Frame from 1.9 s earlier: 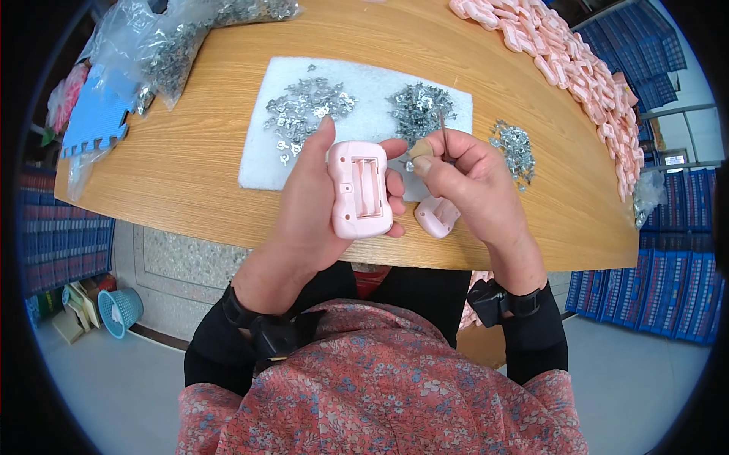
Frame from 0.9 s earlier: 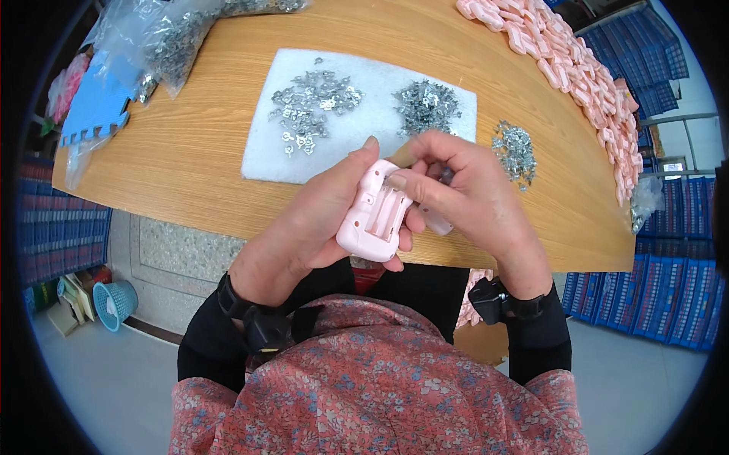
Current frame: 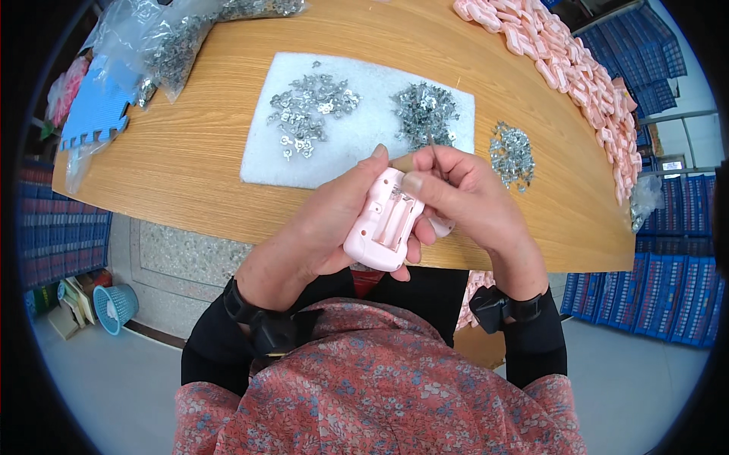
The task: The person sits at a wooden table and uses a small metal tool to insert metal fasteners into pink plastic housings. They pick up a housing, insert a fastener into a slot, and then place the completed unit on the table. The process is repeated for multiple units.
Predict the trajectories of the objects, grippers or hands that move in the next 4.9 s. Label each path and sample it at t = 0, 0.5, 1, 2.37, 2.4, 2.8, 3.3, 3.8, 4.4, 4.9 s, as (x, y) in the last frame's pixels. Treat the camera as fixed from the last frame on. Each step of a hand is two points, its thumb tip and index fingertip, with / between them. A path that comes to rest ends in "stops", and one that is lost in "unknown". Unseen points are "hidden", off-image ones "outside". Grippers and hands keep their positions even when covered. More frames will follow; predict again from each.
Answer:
pink plastic housing: (385, 220) (392, 221) (391, 224) (386, 217) (385, 217) (393, 222) (398, 217) (399, 218) (359, 198) (360, 200)
small metal screwdriver tool: (435, 158) (434, 154) (432, 165) (433, 169) (432, 170) (436, 166) (447, 159) (456, 154) (459, 172) (470, 161)
left hand: (377, 147)/(428, 199) (380, 147)/(433, 197) (382, 153)/(429, 202) (373, 140)/(430, 178) (374, 140)/(432, 179) (378, 144)/(428, 183) (388, 157)/(407, 152) (394, 190)/(411, 168) (383, 163)/(411, 166) (383, 169)/(422, 177)
right hand: (408, 176)/(410, 182) (409, 171)/(410, 178) (406, 180)/(406, 185) (408, 183)/(402, 177) (407, 181)/(399, 177) (408, 179)/(399, 176) (413, 179)/(413, 173) (422, 185)/(425, 176) (420, 189)/(419, 165) (427, 186)/(426, 168)

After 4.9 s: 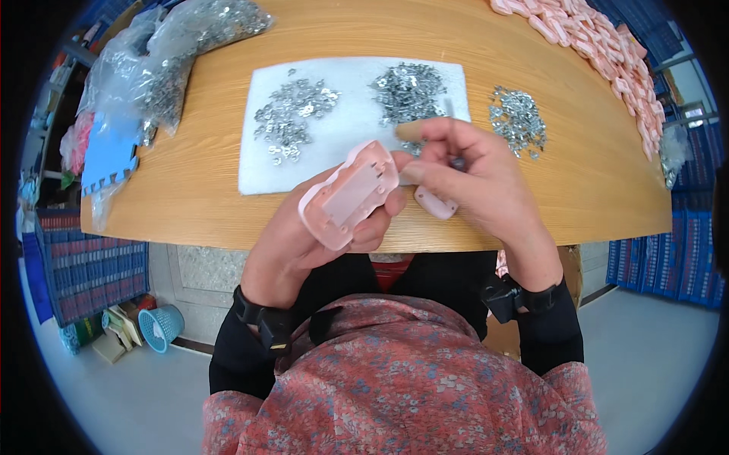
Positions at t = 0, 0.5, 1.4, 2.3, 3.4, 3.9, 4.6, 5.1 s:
pink plastic housing: (349, 195) (419, 167) (449, 179) hidden hidden hidden hidden hidden
pink plastic housing: (436, 201) (436, 201) (343, 201) (440, 178) (430, 168) (435, 175) (444, 199) (446, 207)
small metal screwdriver tool: (453, 134) (491, 187) (492, 124) (531, 146) (513, 157) (523, 155) (462, 161) (467, 169)
small metal fastener: hidden hidden hidden (488, 165) (482, 159) (496, 161) (477, 172) (464, 181)
left hand: (356, 160)/(405, 160) (358, 147)/(364, 106) (364, 181)/(380, 165) (481, 159)/(480, 147) (476, 164)/(463, 136) (475, 147)/(471, 144) (440, 133)/(475, 185) (443, 137)/(480, 180)
right hand: (407, 169)/(409, 150) (446, 200)/(458, 173) (497, 142)/(502, 133) (500, 163)/(495, 159) (486, 172)/(477, 168) (495, 171)/(492, 168) (474, 179)/(486, 175) (479, 187)/(486, 179)

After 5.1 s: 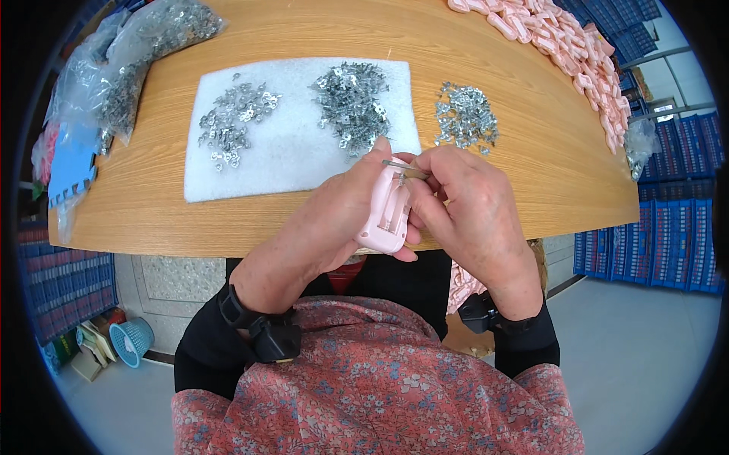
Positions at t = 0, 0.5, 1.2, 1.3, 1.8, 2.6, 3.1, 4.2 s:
pink plastic housing: (387, 207) (388, 212) (389, 205) (386, 205) (398, 223) (357, 204) stops
small metal screwdriver tool: (406, 167) (409, 171) (433, 184) (447, 185) (453, 169) (434, 165) (449, 167) (461, 215)
left hand: (379, 136)/(422, 178) (382, 146)/(423, 182) (373, 140)/(422, 165) (371, 140)/(420, 165) (384, 196)/(403, 173) (368, 172)/(402, 181) (368, 169)/(414, 172) (362, 167)/(415, 166)
right hand: (418, 186)/(425, 177) (417, 191)/(423, 180) (422, 190)/(426, 167) (425, 182)/(430, 154) (419, 190)/(415, 185) (394, 189)/(395, 171) (416, 188)/(414, 166) (421, 206)/(433, 192)

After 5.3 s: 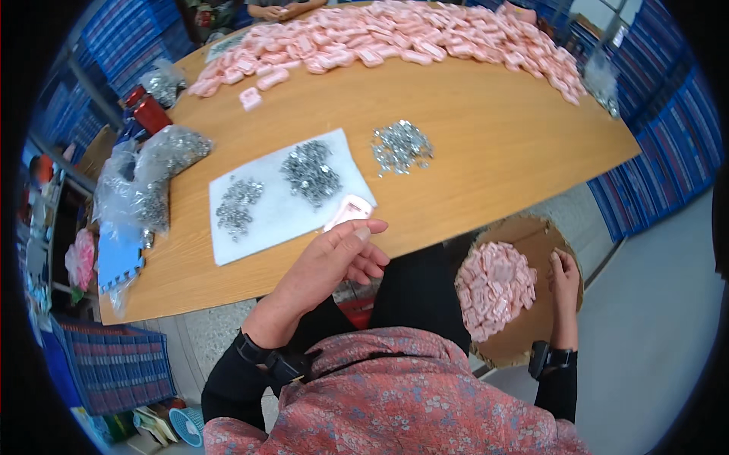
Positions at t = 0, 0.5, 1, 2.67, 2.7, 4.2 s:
pink plastic housing: (350, 212) (350, 212) (350, 212) (415, 220) (416, 220) (354, 223)
pink plastic housing: (273, 80) (273, 80) (291, 82) (319, 107) stops
small metal screwdriver tool: hidden hidden (463, 194) (455, 192) (453, 194) (377, 168)
left hand: (363, 228)/(380, 229) (287, 108)/(282, 100) (284, 93)/(281, 82) (395, 244)/(420, 208) (396, 246)/(422, 210) (364, 207)/(374, 199)
right hand: (554, 256)/(553, 252) (459, 183)/(461, 179) (453, 192)/(456, 189) (428, 211)/(425, 204) (427, 212)/(425, 206) (389, 173)/(390, 166)

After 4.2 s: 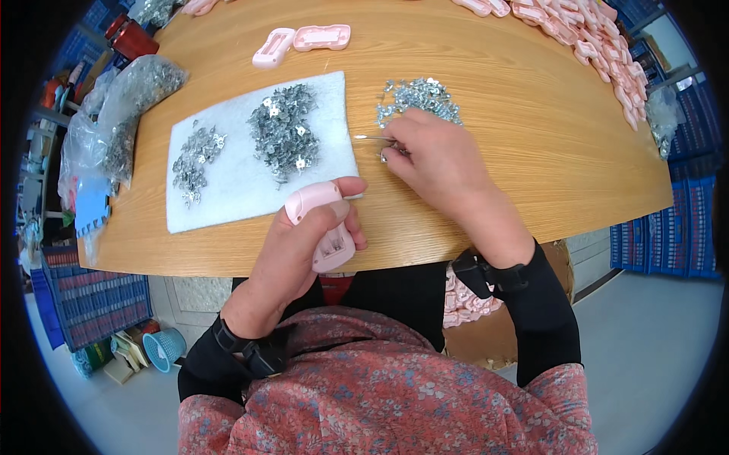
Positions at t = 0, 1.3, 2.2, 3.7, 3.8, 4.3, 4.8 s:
pink plastic housing: (321, 226) (360, 229) (315, 228) (270, 210) (264, 220) (275, 232) (278, 236)
small metal screwdriver tool: (378, 140) (418, 199) (417, 175) (322, 187) (324, 188) (309, 211) (283, 212)
small metal fastener: hidden (378, 195) (405, 180) (319, 216) (320, 217) (297, 207) hidden
left hand: (341, 206)/(361, 187) (323, 153)/(402, 180) (276, 161)/(356, 181) (290, 223)/(295, 181) (279, 219)/(294, 187) (241, 179)/(296, 184) (256, 179)/(305, 195)
right hand: (393, 151)/(397, 141) (402, 208)/(407, 203) (420, 183)/(432, 181) (305, 218)/(318, 217) (305, 221)/(318, 218) (281, 220)/(282, 204) (283, 216)/(279, 209)

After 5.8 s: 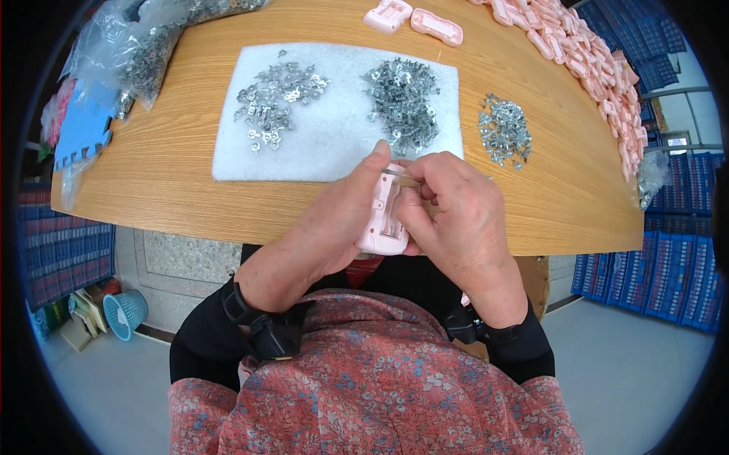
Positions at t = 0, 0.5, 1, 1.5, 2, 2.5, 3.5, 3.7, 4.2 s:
pink plastic housing: (385, 212) (388, 212) (407, 223) (379, 211) (366, 221) (342, 232) (263, 226) (262, 225) (275, 216)
small metal screwdriver tool: (403, 175) (414, 179) (469, 177) (479, 177) (451, 180) (465, 177) (311, 116) (309, 115) (344, 95)
small metal fastener: hidden hidden hidden hidden hidden hidden (300, 130) (303, 128) (313, 123)
left hand: (382, 144)/(421, 176) (382, 145)/(421, 174) (388, 175)/(406, 167) (390, 188)/(408, 177) (374, 189)/(412, 206) (340, 181)/(362, 168) (264, 212)/(289, 173) (262, 212)/(292, 173) (231, 169)/(300, 159)
right hand: (411, 193)/(419, 184) (412, 192)/(420, 177) (423, 194)/(423, 187) (436, 181)/(427, 171) (403, 204)/(410, 197) (426, 175)/(428, 161) (320, 130)/(319, 114) (311, 126)/(314, 114) (324, 126)/(335, 126)

